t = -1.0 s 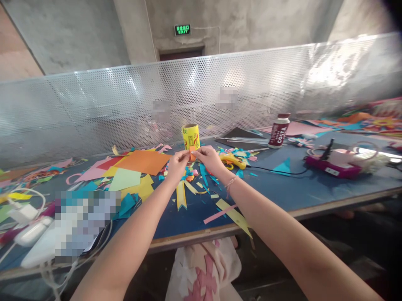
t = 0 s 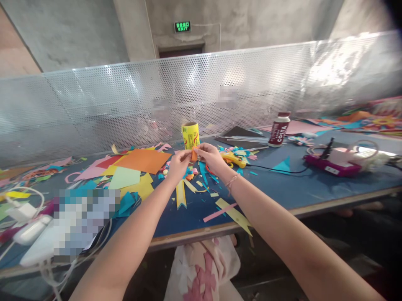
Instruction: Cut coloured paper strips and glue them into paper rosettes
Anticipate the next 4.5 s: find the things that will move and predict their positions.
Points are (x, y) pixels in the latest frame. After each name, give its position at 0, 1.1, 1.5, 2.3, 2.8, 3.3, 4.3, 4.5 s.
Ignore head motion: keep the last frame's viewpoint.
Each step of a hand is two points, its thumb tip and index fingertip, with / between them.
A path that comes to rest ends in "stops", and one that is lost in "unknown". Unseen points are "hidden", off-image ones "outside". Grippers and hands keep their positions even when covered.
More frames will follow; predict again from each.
small orange paper loop: (194, 155) (194, 155) (194, 155) (194, 156) (184, 152) (181, 156) (192, 158) (193, 158)
yellow hot glue gun: (231, 158) (231, 158) (231, 158) (231, 158) (224, 155) (223, 149) (224, 136) (216, 140)
left hand: (192, 153)/(195, 152) (193, 154)/(195, 153) (194, 155)/(195, 153) (194, 155)/(195, 153) (184, 153)/(184, 152) (180, 157)/(180, 156) (189, 159)/(191, 161) (192, 158)/(193, 159)
right hand: (193, 149)/(196, 151) (193, 149)/(198, 151) (195, 149)/(198, 151) (193, 151)/(196, 152) (220, 158)/(229, 153) (221, 154)/(226, 151) (222, 141)/(226, 133) (217, 144)/(220, 136)

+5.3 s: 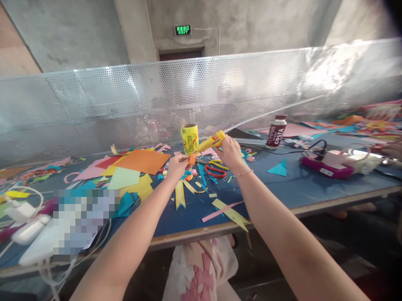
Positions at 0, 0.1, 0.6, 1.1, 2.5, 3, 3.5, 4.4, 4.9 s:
yellow hot glue gun: (212, 141) (212, 141) (214, 138) (209, 141) (208, 143) (209, 142) (217, 157) (229, 161) (229, 161)
left hand: (193, 158)/(192, 159) (192, 158)/(192, 159) (185, 154)/(185, 153) (185, 155)/(186, 154) (186, 155)/(186, 153) (185, 155)/(186, 154) (190, 154)/(187, 154) (193, 156)/(193, 156) (194, 157)/(193, 156)
right hand: (216, 147)/(215, 139) (216, 147)/(216, 139) (217, 144)/(218, 137) (213, 146)/(214, 139) (214, 144)/(214, 143) (214, 144)/(217, 143) (216, 153)/(222, 152) (193, 156)/(195, 156) (193, 155)/(195, 155)

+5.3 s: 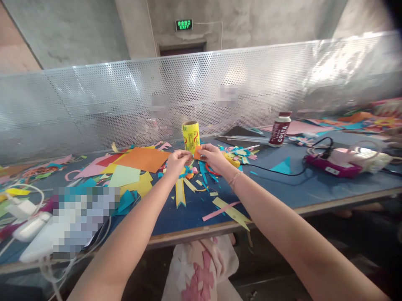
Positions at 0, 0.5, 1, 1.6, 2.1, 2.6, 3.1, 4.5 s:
small orange paper loop: (197, 153) (201, 158) (201, 156) (205, 153) (205, 153) (207, 154) (203, 158) hidden
multicoloured paper rosette with yellow tails: (183, 172) (181, 171) (183, 172) (193, 177) (193, 177) (187, 165) stops
left hand: (191, 155)/(190, 154) (183, 167)/(177, 162) (179, 167)/(174, 154) (187, 175)/(183, 166) (187, 173)/(186, 160) (179, 158)/(181, 149) stops
right hand: (196, 151)/(198, 151) (200, 158)/(200, 158) (200, 157)/(203, 156) (203, 154)/(206, 155) (204, 151)/(208, 151) (212, 156)/(211, 153) (200, 163)/(198, 160) unknown

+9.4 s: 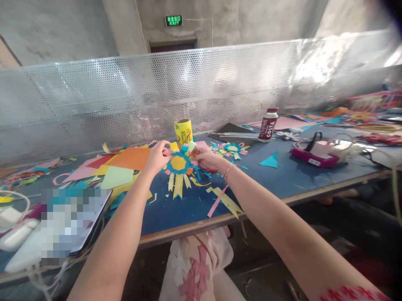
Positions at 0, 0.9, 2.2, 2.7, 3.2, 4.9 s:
small orange paper loop: (194, 154) (195, 150) hidden hidden hidden (190, 145)
multicoloured paper rosette with yellow tails: (179, 162) (179, 157) (175, 169) (175, 173) (178, 174) (187, 162)
left hand: (171, 157)/(171, 147) (172, 152)/(169, 143) (179, 160)/(175, 149) unknown
right hand: (191, 160)/(189, 154) (190, 156)/(190, 147) (179, 163)/(183, 157) (178, 160)/(185, 152) (177, 162)/(184, 152) (188, 146)/(192, 144)

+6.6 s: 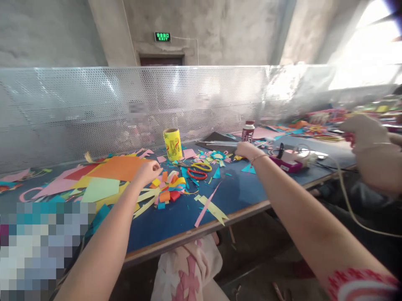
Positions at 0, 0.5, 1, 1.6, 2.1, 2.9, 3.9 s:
yellow hot glue gun: hidden hidden (231, 142) (188, 157) (183, 168) stops
left hand: (162, 169)/(159, 172) (168, 182)/(168, 184) (169, 183)/(168, 184) (167, 183)/(169, 183) (168, 184)/(169, 183) (167, 184)/(169, 185) (170, 182)/(167, 186)

